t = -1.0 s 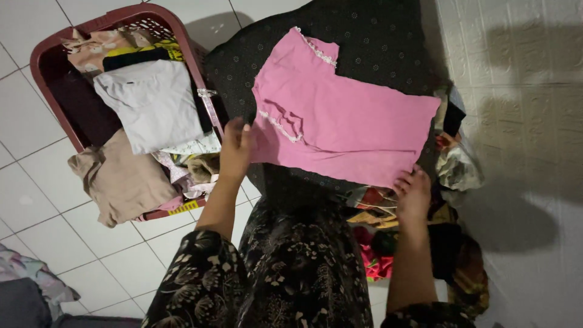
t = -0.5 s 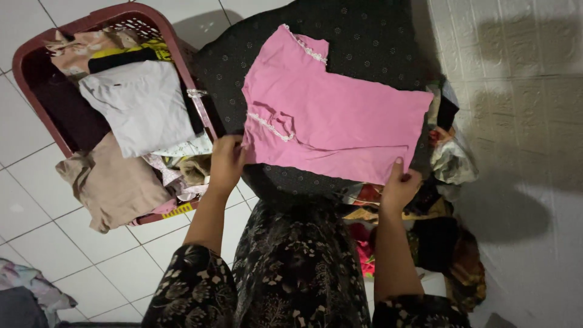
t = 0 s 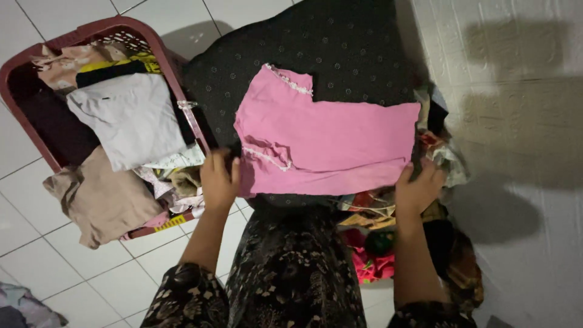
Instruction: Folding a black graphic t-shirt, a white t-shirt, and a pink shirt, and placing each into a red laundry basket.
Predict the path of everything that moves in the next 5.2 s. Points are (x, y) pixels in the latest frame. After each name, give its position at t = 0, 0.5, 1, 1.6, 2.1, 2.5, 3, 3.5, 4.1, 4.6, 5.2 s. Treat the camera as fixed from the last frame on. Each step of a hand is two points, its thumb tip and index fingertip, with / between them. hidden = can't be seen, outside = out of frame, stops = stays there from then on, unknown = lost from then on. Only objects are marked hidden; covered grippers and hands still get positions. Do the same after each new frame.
pink shirt with white lace trim: (323, 146) (313, 130) (315, 155) (323, 156) (300, 153) (250, 144) (250, 146) (181, 161) (56, 194) (5, 93) (53, 95)
left hand: (238, 160)/(229, 151) (274, 91)/(278, 76) (281, 174)/(279, 148) (339, 173)/(340, 144) (303, 156)/(315, 145) (252, 154)/(252, 143) (242, 152)/(225, 136) (219, 158)/(242, 140) (149, 199)/(155, 183) (92, 125)/(69, 122) (126, 107)/(105, 95)
right hand: (407, 163)/(415, 162) (381, 119)/(381, 110) (387, 169)/(394, 150) (391, 155)/(406, 158) (349, 169)/(362, 159) (276, 171)/(276, 154) (318, 158)/(335, 147) (258, 197)/(260, 187) (166, 166)/(177, 154) (126, 97)/(128, 67) (129, 104)/(122, 82)

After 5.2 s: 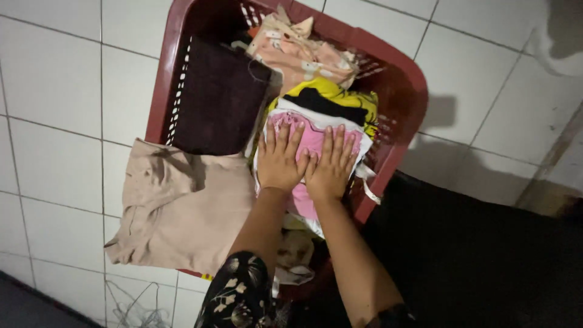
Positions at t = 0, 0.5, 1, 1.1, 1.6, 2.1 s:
pink shirt with white lace trim: (308, 155) (314, 177) stops
left hand: (306, 150)/(301, 122) (249, 196)/(228, 166) (265, 207)/(222, 167) (266, 208)/(225, 170) (268, 190)/(229, 158) (265, 188)/(220, 159)
right hand: (312, 150)/(330, 126) (319, 178)/(340, 155) (243, 145)/(252, 100) (241, 146)/(250, 102) (278, 189)/(302, 159) (281, 203)/(299, 167)

